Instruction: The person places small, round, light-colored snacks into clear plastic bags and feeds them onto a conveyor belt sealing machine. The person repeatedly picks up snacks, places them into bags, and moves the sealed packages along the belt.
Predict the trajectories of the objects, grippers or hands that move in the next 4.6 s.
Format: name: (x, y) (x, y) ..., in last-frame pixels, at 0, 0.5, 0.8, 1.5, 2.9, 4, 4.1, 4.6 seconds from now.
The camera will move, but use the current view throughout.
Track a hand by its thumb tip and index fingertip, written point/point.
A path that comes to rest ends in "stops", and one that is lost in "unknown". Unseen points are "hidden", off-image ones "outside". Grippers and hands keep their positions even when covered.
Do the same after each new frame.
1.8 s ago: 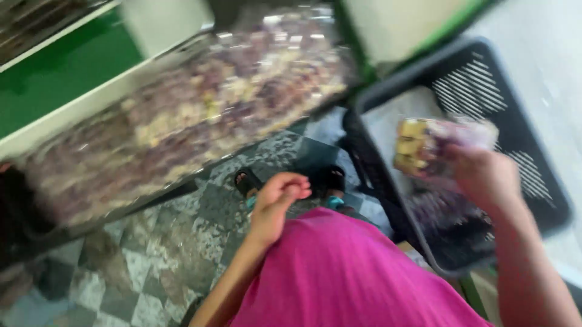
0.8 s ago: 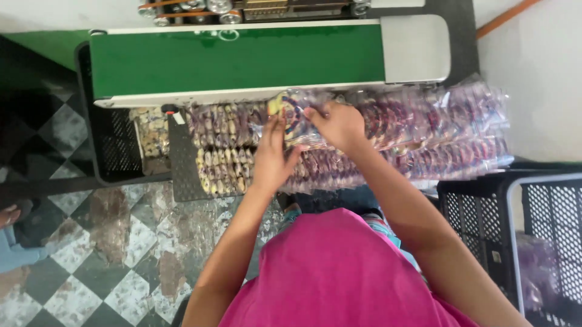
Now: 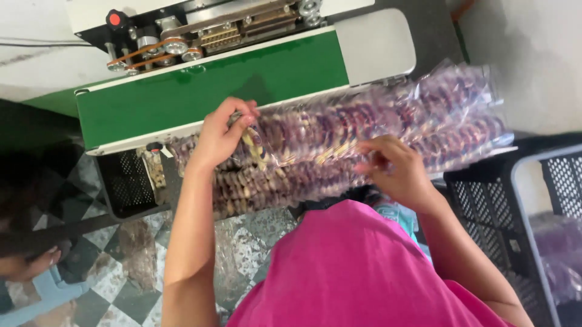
clear bag of round snacks: (253, 145) (403, 86) (408, 62) (362, 22) (251, 6) stops
clear bag of round snacks: hidden hidden hidden hidden (348, 70) (376, 21) (371, 27) (332, 33)
left hand: (255, 118)/(254, 117) (371, 71)/(368, 67) (375, 70)/(380, 56) (331, 19)/(318, 28) (323, 51)/(314, 46) (347, 20)/(343, 20) (345, 7)/(332, 14) (259, 78)/(270, 71)
right hand: (366, 169)/(360, 149) (412, 58)/(424, 60) (422, 48)/(423, 39) outside (365, 95)/(357, 66) (398, 5)/(402, 7) outside outside

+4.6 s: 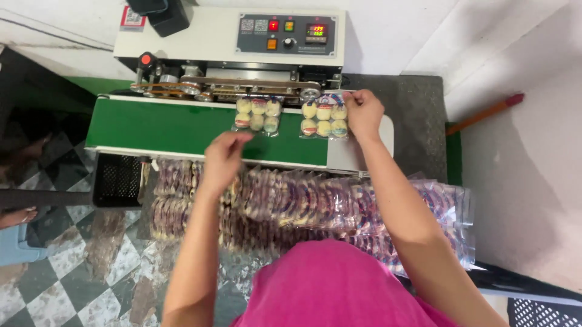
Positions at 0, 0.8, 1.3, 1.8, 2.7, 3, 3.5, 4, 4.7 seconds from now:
clear bag of round snacks: (325, 117) (295, 108) stops
clear bag of round snacks: hidden (284, 206) (335, 175) (328, 121) (350, 123) (351, 119) (320, 109) (294, 110) (294, 110)
clear bag of round snacks: hidden hidden hidden hidden hidden hidden hidden (241, 189) (325, 178)
left hand: (242, 141)/(252, 139) (279, 165)/(276, 162) (301, 151)/(314, 141) (310, 133)/(311, 128) (322, 125)/(323, 121) (330, 104)/(319, 104) (251, 143)/(261, 139) (251, 166)/(251, 163) (314, 161)/(312, 161)
right hand: (345, 95)/(350, 97) (302, 229)/(305, 178) (363, 150)/(376, 151) (370, 131)/(369, 129) (363, 124)/(362, 120) (375, 103)/(373, 106) (348, 91)/(348, 93) (360, 146)/(352, 157) (338, 153)/(343, 155)

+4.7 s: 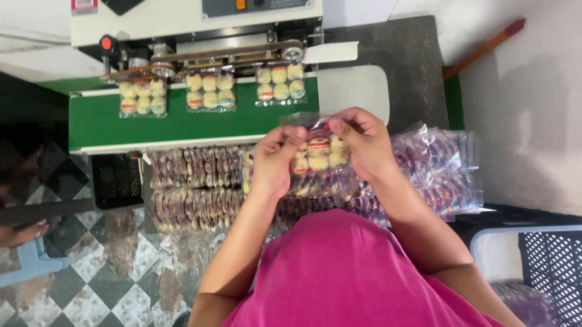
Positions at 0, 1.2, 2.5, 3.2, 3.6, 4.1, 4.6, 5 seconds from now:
clear bag of round snacks: (317, 148) (339, 86) (233, 82) stops
clear bag of round snacks: hidden hidden (233, 185) (329, 160) (345, 91) (317, 58) (281, 77) (281, 77)
clear bag of round snacks: hidden hidden hidden hidden hidden hidden (249, 173) (295, 183)
left hand: (305, 132)/(302, 132) (317, 67)/(305, 70) (257, 163)/(253, 162) (295, 132)/(293, 119) (307, 96)/(304, 96) (283, 80)/(281, 73) (264, 156)/(264, 150) (280, 148)/(273, 145)
right hand: (328, 119)/(333, 120) (360, 62)/(359, 63) (336, 184)/(328, 161) (342, 120)/(338, 108) (353, 83)/(357, 87) (337, 45)/(341, 49) (343, 65)/(342, 69) (322, 203)/(312, 154)

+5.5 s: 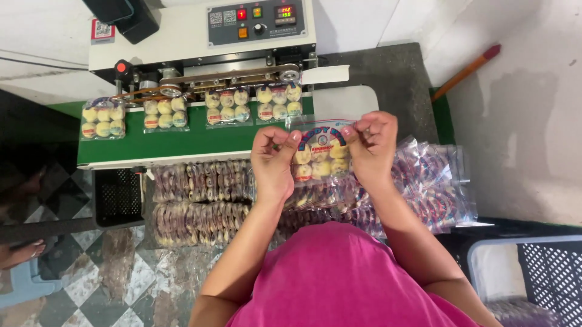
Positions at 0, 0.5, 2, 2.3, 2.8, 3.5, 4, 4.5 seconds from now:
clear bag of round snacks: (321, 152) (309, 113) (208, 99) stops
clear bag of round snacks: hidden hidden (261, 191) (262, 191) (318, 157) (323, 107) (323, 88) (299, 90)
left hand: (300, 129)/(286, 132) (291, 117)/(290, 114) (273, 186)/(279, 169) (277, 178)/(277, 174) (288, 135)/(276, 129) (294, 126)/(300, 112) (305, 81)/(297, 85) (269, 156)/(279, 147)
right hand: (347, 126)/(369, 115) (332, 112)/(330, 105) (358, 168)/(355, 166) (360, 163)/(359, 160) (322, 157)/(324, 151) (345, 120)/(338, 108) (348, 75)/(347, 78) (318, 71)/(324, 74)

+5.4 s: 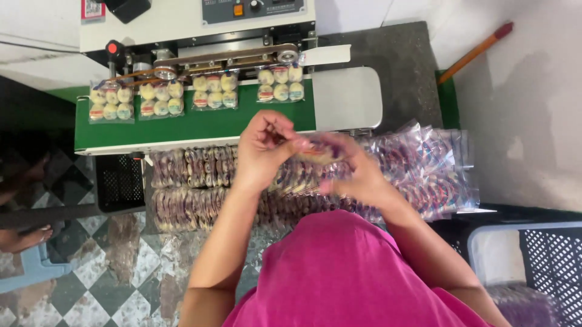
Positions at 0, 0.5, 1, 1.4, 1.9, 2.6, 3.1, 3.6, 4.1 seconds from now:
clear bag of round snacks: (316, 151) (325, 147) (313, 118) (325, 94) (306, 72) (275, 64) stops
clear bag of round snacks: hidden hidden hidden hidden hidden (281, 167) (330, 132) (314, 116) (331, 86)
left hand: (307, 144)/(289, 124) (305, 131)/(299, 134) (290, 123)/(287, 106) (305, 83)/(295, 84) (284, 101)/(290, 99) (287, 146)/(287, 144) (312, 124)/(307, 125) (286, 112)/(294, 102) (308, 65)/(299, 69)
right hand: (315, 188)/(320, 136) (345, 125)/(351, 124) (331, 123)/(333, 105) (347, 73)/(350, 75) (323, 47)/(324, 51) (339, 164)/(336, 146) (358, 108)/(355, 111) (336, 109)/(332, 98) (357, 60)/(359, 64)

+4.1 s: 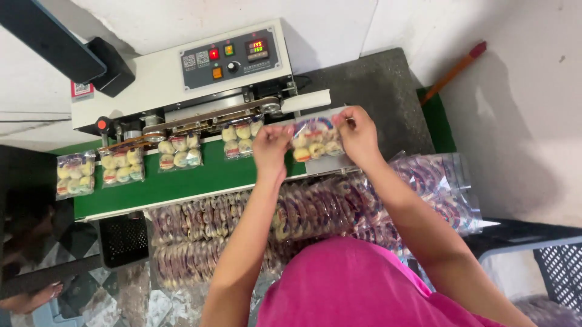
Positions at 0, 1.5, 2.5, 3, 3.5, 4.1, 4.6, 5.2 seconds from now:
clear bag of round snacks: (316, 139) (198, 157) stops
clear bag of round snacks: hidden (288, 319) (267, 150) (285, 116) (258, 156) stops
clear bag of round snacks: hidden hidden (284, 216) (284, 216) (287, 220) (311, 204) (305, 184) (301, 120)
left hand: (291, 127)/(282, 131) (304, 198)/(299, 191) (278, 148)/(279, 146) (282, 142)/(282, 142) (287, 200)/(286, 195) (285, 180)/(275, 183) (285, 177)/(285, 173) (279, 134)/(275, 134)
right hand: (337, 115)/(340, 119) (342, 206)/(341, 212) (318, 137)/(321, 136) (316, 91)/(318, 95) (318, 132)/(318, 140) (334, 177)/(351, 179) (323, 170)/(325, 165) (317, 95)/(320, 99)

